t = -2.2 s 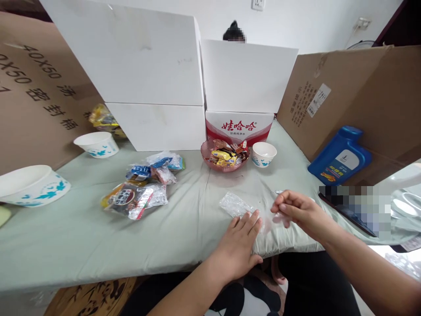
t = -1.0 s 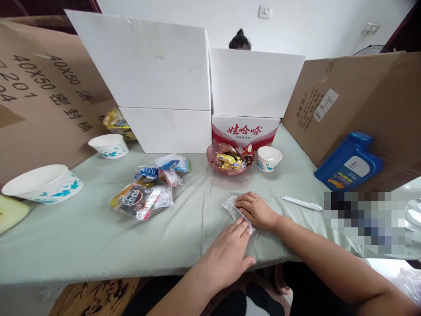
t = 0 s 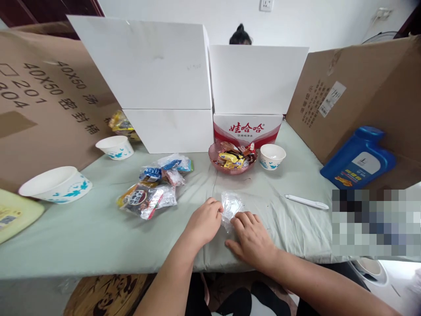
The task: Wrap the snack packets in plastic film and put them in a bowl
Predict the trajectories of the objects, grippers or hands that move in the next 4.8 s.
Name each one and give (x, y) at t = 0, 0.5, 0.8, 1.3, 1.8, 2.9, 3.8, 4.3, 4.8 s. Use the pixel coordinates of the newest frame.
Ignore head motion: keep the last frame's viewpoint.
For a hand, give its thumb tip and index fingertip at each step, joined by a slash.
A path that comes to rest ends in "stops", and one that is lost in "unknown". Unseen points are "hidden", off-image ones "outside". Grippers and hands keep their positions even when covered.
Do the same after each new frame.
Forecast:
clear plastic film sheet: (230, 210) (235, 217) (233, 214) (232, 214) (236, 215) (252, 217) hidden hidden hidden
left hand: (214, 211)/(223, 215) (225, 212)/(237, 213) (217, 206)/(226, 203) (216, 205)/(222, 202) (226, 211)/(232, 210) (241, 224)/(248, 227) (234, 218)/(237, 214) (198, 191)/(201, 187) (162, 190)/(159, 187)
right hand: (227, 241)/(231, 228) (262, 222)/(253, 226) (236, 250)/(243, 249) (234, 259)/(232, 252) (244, 239)/(240, 243) (260, 203)/(259, 203) (264, 147)/(267, 153) (255, 147)/(255, 148) (168, 184)/(174, 173)

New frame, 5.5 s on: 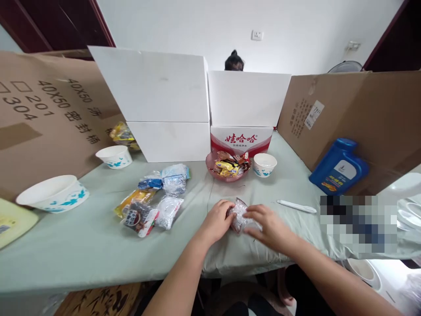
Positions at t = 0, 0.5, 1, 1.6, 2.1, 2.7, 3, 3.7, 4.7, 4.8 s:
brown snack packet: (239, 216) (245, 215) (246, 213) (246, 218) (248, 220) (247, 213) (249, 214) (243, 211) (243, 215) (240, 217)
clear plastic film sheet: (239, 214) (245, 213) (246, 211) (246, 216) (248, 217) (250, 210) (253, 210) (246, 209) (238, 209) (238, 211)
white pen-shaped cutter: (297, 206) (263, 215) (294, 214) stops
left hand: (233, 213)/(237, 207) (235, 213)/(243, 201) (242, 219)/(242, 206) (237, 211)/(239, 214) (245, 229)/(244, 218) (234, 219)/(238, 212) (241, 214)/(243, 210) (218, 206)/(220, 197) (237, 218)/(241, 209) (232, 222)/(235, 213)
right hand: (244, 230)/(242, 216) (264, 212)/(257, 205) (270, 207)/(267, 202) (247, 228)/(249, 216) (254, 225)/(248, 216) (264, 209)/(270, 213) (266, 208)/(272, 209) (273, 205)/(272, 201) (250, 221)/(246, 204) (253, 221)/(248, 211)

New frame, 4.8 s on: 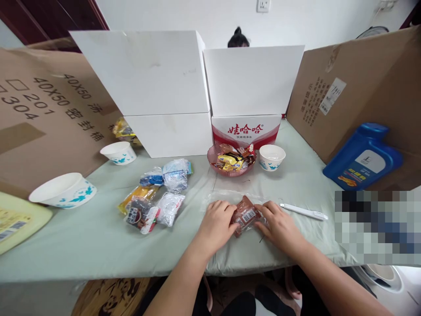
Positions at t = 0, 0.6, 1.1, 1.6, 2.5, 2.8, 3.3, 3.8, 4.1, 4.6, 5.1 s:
brown snack packet: (245, 215) (242, 213) (242, 220) (240, 221) (224, 151) stops
clear plastic film sheet: (242, 208) (239, 216) (246, 230) (243, 232) (231, 220) (238, 225) (245, 238) (243, 227) (249, 226) (248, 223) (246, 229)
left hand: (236, 220)/(239, 211) (244, 232)/(246, 236) (236, 242)/(226, 212) (236, 253)/(233, 200) (241, 257)/(238, 205) (230, 253)/(231, 204) (238, 267)/(246, 211) (229, 210)/(223, 193) (225, 210)/(220, 192) (239, 292)/(243, 258) (210, 228)/(210, 227)
right hand: (258, 219)/(253, 208) (254, 233)/(250, 236) (281, 232)/(296, 237) (242, 234)/(232, 209) (214, 186)/(213, 185) (279, 242)/(260, 214) (240, 218)/(236, 201) (238, 219)/(243, 190) (266, 201)/(270, 186) (294, 270)/(277, 261) (293, 224)/(289, 224)

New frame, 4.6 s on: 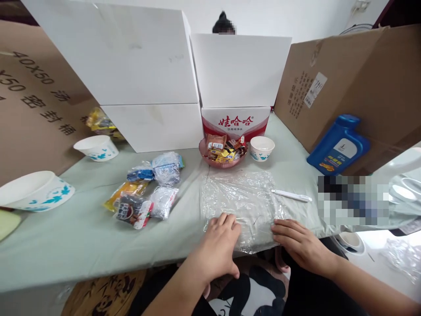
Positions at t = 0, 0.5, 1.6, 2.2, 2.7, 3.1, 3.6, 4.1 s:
clear plastic film sheet: (242, 209) (241, 214) (241, 207) (243, 208) (236, 200) (238, 198) (242, 197) (242, 201)
left hand: (237, 269)/(239, 240) (207, 215)/(206, 215) (239, 217)/(240, 200) (245, 225)/(245, 199) (205, 201)/(207, 196) (203, 214)/(209, 217) (203, 209)/(207, 212) (205, 196)/(207, 196)
right hand: (283, 245)/(269, 239) (283, 206)/(279, 206) (264, 193)/(262, 190) (256, 216)/(251, 197) (253, 220)/(254, 192) (261, 228)/(252, 208) (281, 208)/(274, 208) (276, 196)/(274, 198)

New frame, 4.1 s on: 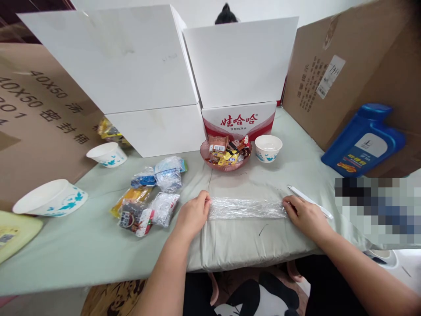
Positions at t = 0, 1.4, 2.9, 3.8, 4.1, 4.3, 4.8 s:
clear plastic film sheet: (247, 208) (253, 212) (238, 203) (248, 212) (249, 211) (243, 211) (241, 210)
left hand: (207, 202)/(209, 202) (262, 258)/(267, 231) (230, 219)/(239, 214) (234, 223)/(247, 205) (241, 224)/(250, 219) (240, 222)/(247, 220) (236, 218)/(240, 217)
right hand: (285, 203)/(283, 204) (244, 189)/(244, 192) (252, 221)/(243, 223) (253, 203)/(252, 202) (253, 203)/(250, 202) (249, 211)/(242, 210) (245, 218)/(238, 211)

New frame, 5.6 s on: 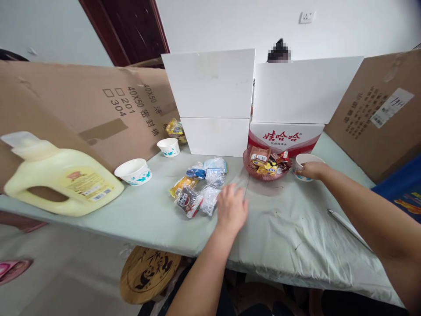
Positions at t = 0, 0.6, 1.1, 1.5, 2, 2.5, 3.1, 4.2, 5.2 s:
white pen-shaped cutter: (349, 228) (340, 216) (310, 212) (346, 224) (385, 218) stops
white snack packet: (209, 199) (267, 205) (276, 217) (280, 217) (286, 221) (288, 223) (290, 219) (292, 222) (287, 226)
clear plastic film sheet: hidden (267, 203) (277, 215) (280, 215) (287, 219) (289, 220) (290, 215) (283, 213) (286, 240)
left hand: (245, 202)/(244, 194) (264, 213)/(271, 203) (268, 228)/(270, 199) (272, 226)/(277, 204) (280, 213)/(282, 218) (282, 222)/(281, 222) (264, 206)/(264, 203) (253, 199)/(256, 193) (276, 241)/(280, 208)

